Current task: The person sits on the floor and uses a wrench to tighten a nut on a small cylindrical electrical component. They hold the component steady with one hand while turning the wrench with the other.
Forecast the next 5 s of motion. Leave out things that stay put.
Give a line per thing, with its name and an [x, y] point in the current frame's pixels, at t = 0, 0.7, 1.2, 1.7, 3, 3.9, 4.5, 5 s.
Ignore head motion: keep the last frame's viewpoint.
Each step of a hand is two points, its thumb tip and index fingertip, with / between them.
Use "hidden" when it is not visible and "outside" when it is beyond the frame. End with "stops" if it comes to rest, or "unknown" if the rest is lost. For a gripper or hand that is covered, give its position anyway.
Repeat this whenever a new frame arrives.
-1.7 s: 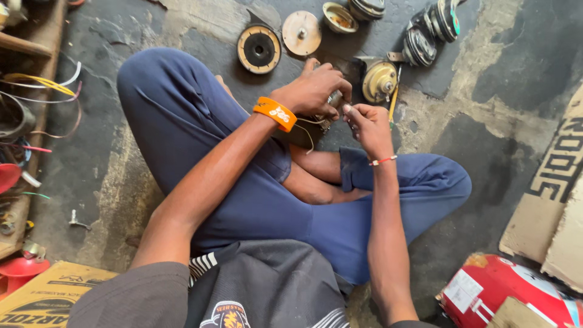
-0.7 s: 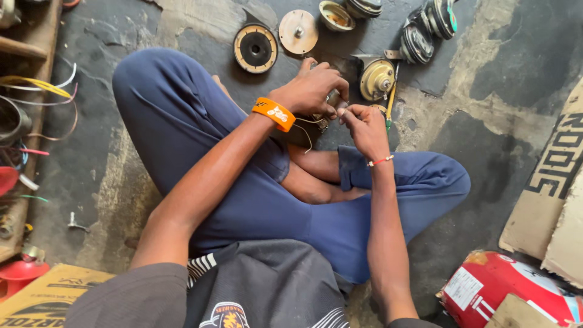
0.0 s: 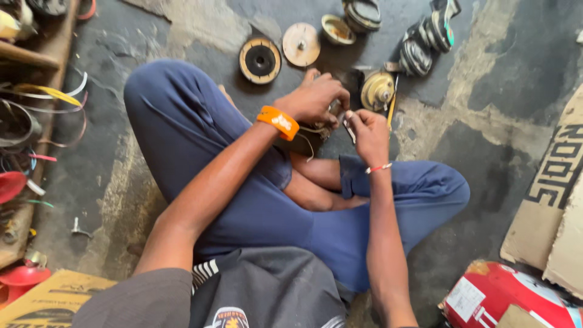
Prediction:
small flat metal strip with holes: [347, 116] [360, 120] [358, 117] [356, 116] [349, 114] stops
right hand: [348, 116]/[352, 131] [370, 116]/[353, 117] [369, 117]/[355, 113] [365, 121]/[354, 108] [362, 119]/[359, 110] [366, 116]/[359, 110] [359, 119]/[359, 112] [351, 118]/[351, 116]

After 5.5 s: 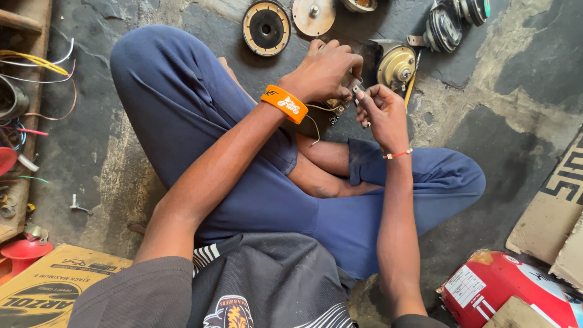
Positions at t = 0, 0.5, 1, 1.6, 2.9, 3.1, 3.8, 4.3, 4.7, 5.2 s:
small flat metal strip with holes: [357, 89] [358, 96] [360, 100] [358, 100] [376, 90] [369, 98] [361, 93] [357, 83] [353, 88] [358, 83]
dark cylindrical electrical component with wires: [344, 78] [345, 81] [345, 82] [347, 80] [346, 79] [347, 80] [333, 72] [330, 67] stops
left hand: [348, 100]/[353, 77] [349, 105]/[364, 81] [352, 97]/[366, 88] [350, 99]/[361, 90] [351, 103]/[360, 88] [351, 106]/[356, 89] [359, 104]/[362, 80] [353, 97]/[355, 74] stops
right hand: [358, 94]/[360, 100] [363, 97]/[359, 109] [364, 101]/[360, 112] [358, 102]/[359, 116] [382, 90]/[374, 93] [373, 97]/[371, 95] [366, 94]/[363, 97] [360, 83]/[357, 88] stops

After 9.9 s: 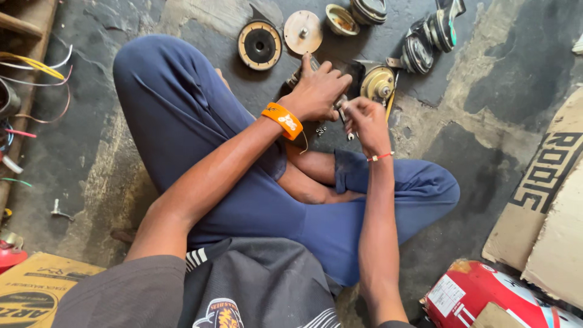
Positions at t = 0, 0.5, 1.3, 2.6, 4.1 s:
left hand: [336, 117]/[343, 88] [347, 112]/[347, 95] [340, 113]/[346, 101] stops

